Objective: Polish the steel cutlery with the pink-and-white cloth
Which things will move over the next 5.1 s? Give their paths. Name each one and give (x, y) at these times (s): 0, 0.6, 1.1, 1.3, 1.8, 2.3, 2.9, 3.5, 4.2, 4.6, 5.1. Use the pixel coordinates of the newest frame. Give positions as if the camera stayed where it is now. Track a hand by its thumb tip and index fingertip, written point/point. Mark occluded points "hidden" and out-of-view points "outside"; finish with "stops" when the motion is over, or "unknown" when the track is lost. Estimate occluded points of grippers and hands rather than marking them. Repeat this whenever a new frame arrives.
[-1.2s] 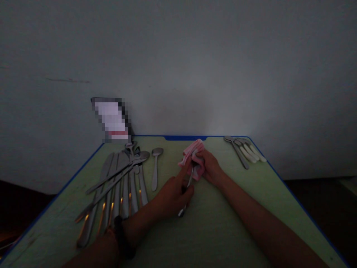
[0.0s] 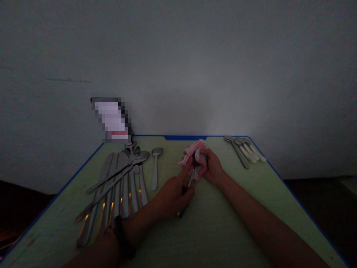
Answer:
steel spoon: (190, 181) (190, 183) (190, 182) (190, 181) (190, 179) (192, 176) (190, 173) (191, 175) (191, 172) (193, 172) (190, 169)
pink-and-white cloth: (194, 157) (192, 158) (193, 158) (194, 157) (193, 156) (196, 154) (199, 152) (202, 153) (196, 155) (203, 151) (197, 156)
left hand: (192, 188)/(192, 160) (192, 188)/(192, 159) (192, 189)/(192, 160) (192, 189)/(193, 161) (193, 186)/(192, 160) (195, 181)/(198, 182) (193, 178)/(197, 173) (194, 180)/(196, 183) (192, 177)/(195, 186) stops
right hand: (201, 152)/(191, 152) (192, 158)/(190, 155) (197, 157)/(195, 155) (201, 151)/(191, 153) (197, 151)/(192, 151) unknown

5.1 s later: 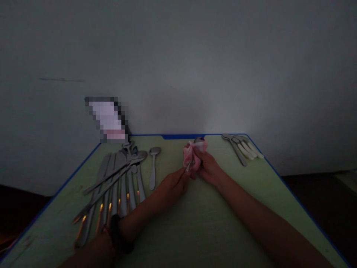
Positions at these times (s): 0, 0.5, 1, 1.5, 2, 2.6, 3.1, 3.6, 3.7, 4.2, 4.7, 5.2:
steel spoon: (188, 167) (192, 169) (195, 173) (197, 173) (189, 160) (198, 169) (196, 170) (195, 170) (193, 171) (189, 169) (193, 172) (192, 173)
pink-and-white cloth: (194, 154) (200, 149) (202, 148) (203, 148) (194, 154) (201, 147) (197, 151) stops
left hand: (190, 173)/(193, 181) (192, 177)/(196, 181) (197, 189)/(203, 181) (197, 190)/(197, 199) (192, 177)/(195, 184) (193, 190)/(191, 203) (192, 192)/(184, 204) (195, 181)/(192, 195) (193, 180)/(188, 197) (188, 176)/(181, 193) (192, 179)/(185, 196) (192, 181)/(184, 198)
right hand: (195, 148)/(188, 148) (200, 143)/(197, 142) (204, 141)/(202, 141) (204, 141)/(203, 141) (195, 147)/(190, 148) (215, 138)/(205, 138) (202, 143)/(198, 143) (203, 140)/(196, 142) (209, 139)/(199, 140) (207, 139)/(200, 140) (207, 139)/(201, 139) (201, 142)/(200, 142)

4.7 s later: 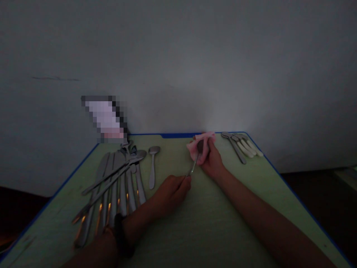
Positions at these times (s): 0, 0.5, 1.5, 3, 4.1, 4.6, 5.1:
left hand: (191, 178)/(184, 195) (192, 180)/(184, 197) (193, 183)/(185, 196) (193, 179)/(186, 195) (192, 176)/(197, 175) (191, 177)/(196, 168) (191, 177)/(191, 158)
right hand: (206, 138)/(200, 138) (200, 141)/(199, 141) (197, 142)/(194, 142) (195, 144)/(192, 144) (203, 140)/(195, 142) stops

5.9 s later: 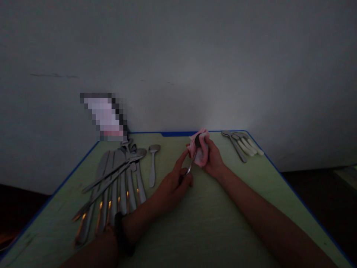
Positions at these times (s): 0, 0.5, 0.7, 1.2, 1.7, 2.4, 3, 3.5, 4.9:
steel spoon: (191, 165) (191, 165) (191, 165) (191, 165) (191, 165) (186, 162) (187, 164) (184, 168) (188, 171)
left hand: (192, 176)/(189, 152) (192, 176)/(188, 151) (192, 176)/(187, 151) (192, 176)/(188, 151) (192, 177)/(188, 150) (185, 169)/(187, 161) (185, 169)/(188, 158) (185, 172)/(188, 160) (191, 177)/(193, 160)
right hand: (204, 137)/(195, 140) (204, 136)/(195, 140) (204, 136)/(195, 140) (204, 136)/(195, 140) (203, 136)/(195, 140) (196, 142)/(192, 144) (211, 133)/(199, 134) (195, 145)/(191, 143) (194, 146)/(192, 143)

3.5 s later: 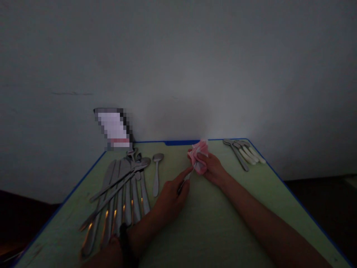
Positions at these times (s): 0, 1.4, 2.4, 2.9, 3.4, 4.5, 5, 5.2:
left hand: (189, 181)/(191, 168) (194, 186)/(196, 168) stops

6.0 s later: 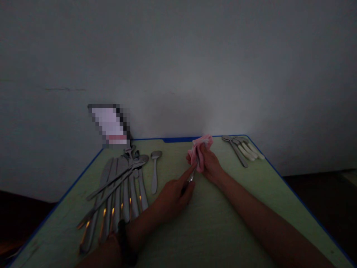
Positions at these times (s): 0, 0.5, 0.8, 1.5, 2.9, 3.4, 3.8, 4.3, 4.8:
steel spoon: (192, 176) (192, 177) (192, 177) (192, 178) (197, 171) (194, 168) (193, 166) (196, 165) (196, 167)
left hand: (193, 184)/(196, 165) (193, 185)/(196, 165) (193, 185)/(196, 165) (195, 187)/(196, 166) (196, 187)/(201, 172) (194, 182)/(197, 182) (195, 181)/(192, 191) (194, 180)/(195, 187) (195, 188)/(194, 198)
right hand: (202, 144)/(193, 149) (211, 139)/(196, 147) (205, 142)/(195, 149) (194, 153)/(193, 149) (202, 143)/(196, 146) (199, 146)/(193, 148) (197, 149)/(191, 153) (205, 141)/(196, 143) (198, 146)/(193, 148)

